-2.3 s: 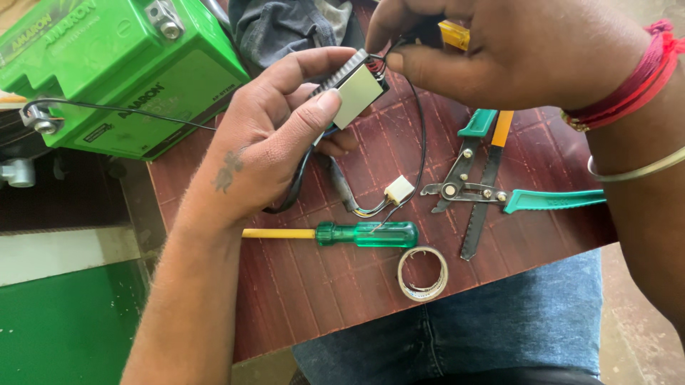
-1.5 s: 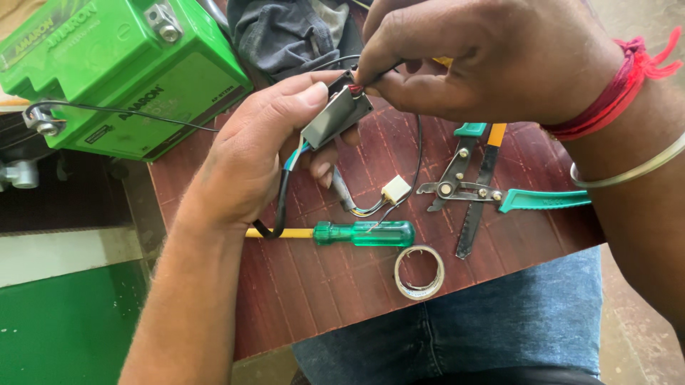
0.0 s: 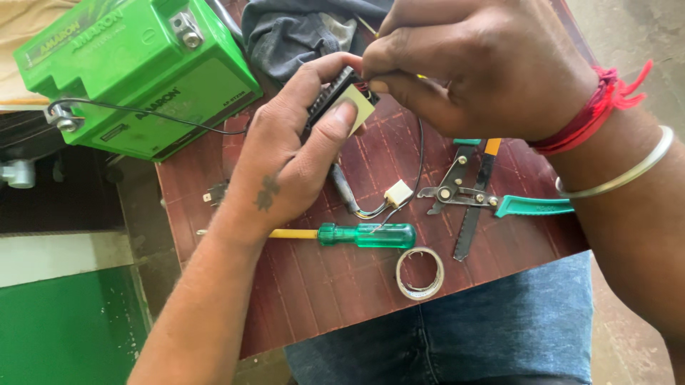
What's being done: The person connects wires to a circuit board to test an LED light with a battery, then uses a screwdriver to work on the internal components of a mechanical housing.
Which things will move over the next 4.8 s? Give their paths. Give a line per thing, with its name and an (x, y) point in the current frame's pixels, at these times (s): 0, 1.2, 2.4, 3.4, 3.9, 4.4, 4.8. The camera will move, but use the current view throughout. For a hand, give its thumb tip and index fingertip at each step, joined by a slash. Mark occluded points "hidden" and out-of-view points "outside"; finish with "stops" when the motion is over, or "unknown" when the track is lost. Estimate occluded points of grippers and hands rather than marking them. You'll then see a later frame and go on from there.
black finned LED driver module with wires: (342, 104) (348, 99) (354, 91) (350, 109) (350, 96) (344, 90) (337, 101)
left hand: (347, 108)/(356, 61) (361, 122)/(361, 39) (353, 98)/(361, 49) (343, 91)/(367, 66) (343, 95)/(357, 54) (319, 112)/(340, 44) (319, 123)/(338, 58)
right hand: (385, 79)/(378, 71) (395, 96)/(381, 56) (390, 74)/(388, 56) (385, 87)/(378, 73) (388, 72)/(383, 59) (387, 56)/(385, 49) (375, 72)/(372, 58)

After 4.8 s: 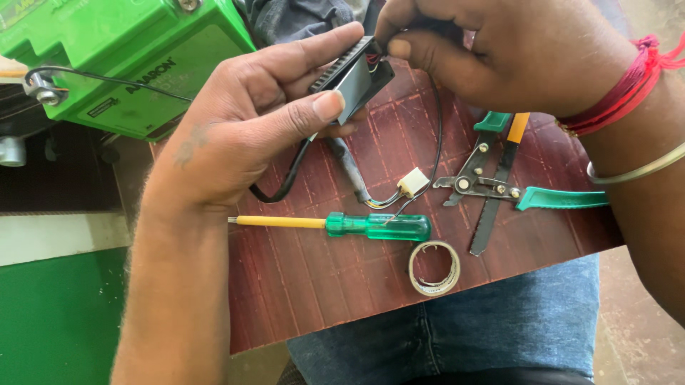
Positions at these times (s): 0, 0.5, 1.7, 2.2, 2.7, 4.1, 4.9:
black finned LED driver module with wires: (353, 81) (352, 81) (317, 20) (316, 36) (311, 34) (309, 30) (334, 14)
left hand: (335, 104)/(357, 33) (319, 109)/(353, 34) (283, 24)/(278, 33) (278, 30)/(278, 37) (258, 32)/(253, 33) (277, 30)/(272, 50) (288, 26)/outside
right hand: (397, 51)/(394, 36) (401, 48)/(394, 30) (356, 57)/outside (352, 57)/outside (355, 52)/outside (344, 54)/outside (373, 55)/outside

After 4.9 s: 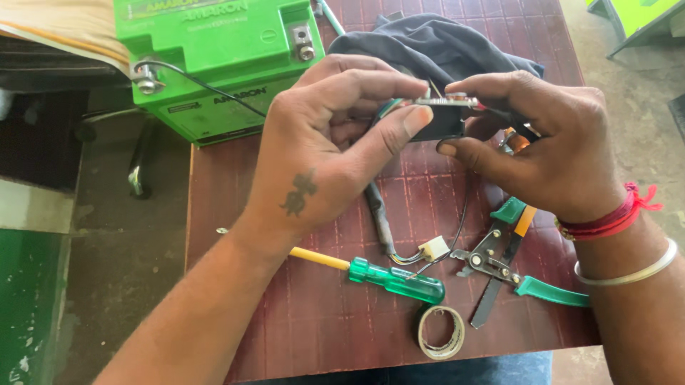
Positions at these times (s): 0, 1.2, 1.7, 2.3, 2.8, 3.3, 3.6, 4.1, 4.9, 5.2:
black finned LED driver module with wires: (435, 115) (422, 151) (421, 201) (425, 207) (427, 188) (425, 176) (417, 184) (416, 178) (406, 195) (399, 195)
left hand: (411, 118)/(413, 97) (409, 174)/(400, 141) (381, 196)/(398, 179) (396, 194)/(394, 191) (391, 196)/(396, 183) (392, 163)/(407, 140) (391, 176)/(402, 157) (379, 184)/(398, 171) (351, 225)/(360, 212) (346, 228)/(351, 216)
right hand: (443, 147)/(455, 91) (457, 180)/(437, 132) (465, 210)/(441, 191) (476, 209)/(454, 201) (480, 193)/(466, 172) (475, 208)/(447, 187) (470, 209)/(443, 193) (464, 196)/(455, 193) (464, 180)/(462, 170) (464, 171)/(450, 145)

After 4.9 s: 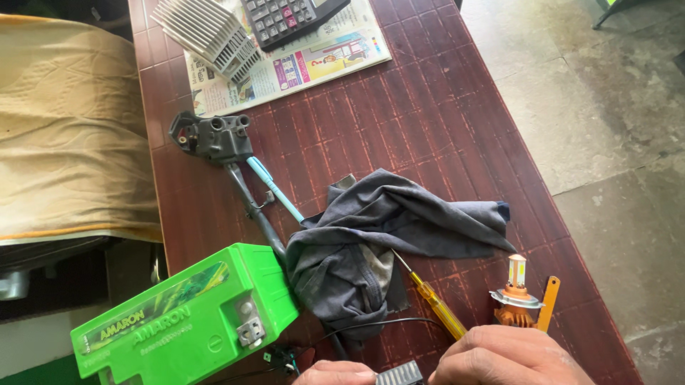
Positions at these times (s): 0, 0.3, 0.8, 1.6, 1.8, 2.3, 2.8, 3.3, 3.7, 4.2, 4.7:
black finned LED driver module with wires: (400, 376) (394, 376) (407, 381) (415, 382) (418, 381) (423, 374) (423, 370) (426, 366) (441, 382) (415, 382) (392, 369)
orange LED headlight bulb: (516, 295) (516, 295) (516, 295) (516, 295) (516, 295) (516, 295) (516, 295) (516, 295) (516, 295) (516, 295) (493, 286)
left hand: outside/(363, 376) outside/(355, 374) outside/(368, 377) outside/(384, 377) outside/(387, 377) outside outside outside outside/(389, 369) outside/(378, 363) outside/(368, 364)
right hand: outside/(447, 374) outside/(427, 353) (440, 383)/(411, 343) outside/(423, 347) (449, 383)/(429, 347) (454, 379)/(437, 340) (442, 384)/(433, 340) (448, 380)/(436, 335) outside/(452, 359) (457, 382)/(425, 343) (449, 384)/(431, 356)

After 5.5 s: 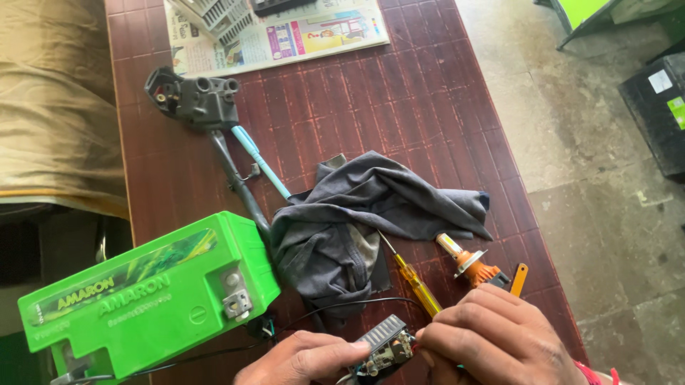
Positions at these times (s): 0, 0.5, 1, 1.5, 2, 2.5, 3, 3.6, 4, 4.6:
black finned LED driver module with wires: (383, 348) (383, 349) (385, 352) (384, 350) (383, 352) (385, 351) (386, 348) (357, 359) (345, 358) (345, 357)
orange LED headlight bulb: (470, 263) (464, 278) (470, 271) (466, 258) (462, 269) (458, 267) (462, 268) (452, 272) stops
left hand: (351, 377)/(359, 348) (350, 375)/(363, 347) (354, 380)/(371, 352) outside/(378, 359) (352, 384)/(365, 353) (351, 381)/(364, 347) (350, 376)/(363, 341) (370, 368)/(366, 326) (363, 358)/(357, 330) (359, 356)/(354, 328)
right hand: (422, 342)/(428, 330) (431, 357)/(423, 333) (424, 343)/(431, 324) (415, 348)/(421, 326) (438, 341)/(434, 326) (422, 346)/(437, 337) (417, 338)/(428, 331) (403, 370)/(402, 351) (406, 377)/(388, 354) (409, 368)/(394, 346)

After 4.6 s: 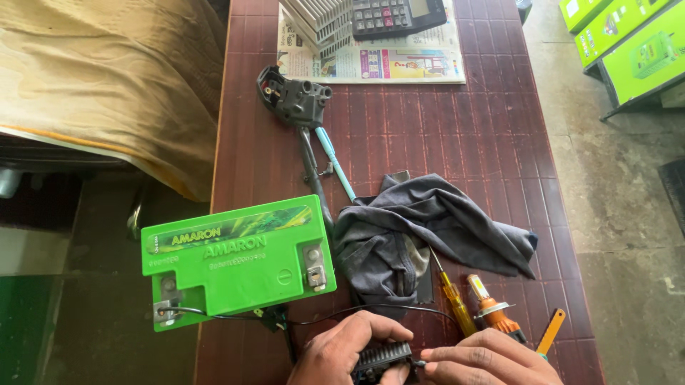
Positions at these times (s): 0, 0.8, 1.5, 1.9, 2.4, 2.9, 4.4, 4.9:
black finned LED driver module with wires: (383, 361) (387, 364) (389, 368) (389, 369) (391, 367) (393, 376) (397, 351) (394, 334)
orange LED headlight bulb: (490, 308) (492, 293) (487, 289) (492, 289) (493, 291) (485, 295) (485, 295) hidden
left hand: (398, 363)/(397, 335) (400, 370)/(401, 335) (397, 373)/(403, 341) (397, 375)/(404, 344) (399, 374)/(404, 342) outside/(413, 348) (411, 367)/(423, 335) (399, 336)/(416, 311)
right hand: outside/(433, 361) (431, 369)/(438, 350) (435, 372)/(444, 352) (431, 370)/(441, 356) (435, 375)/(438, 357) (488, 347)/(491, 323) (484, 328)/(481, 305) outside/(521, 383)

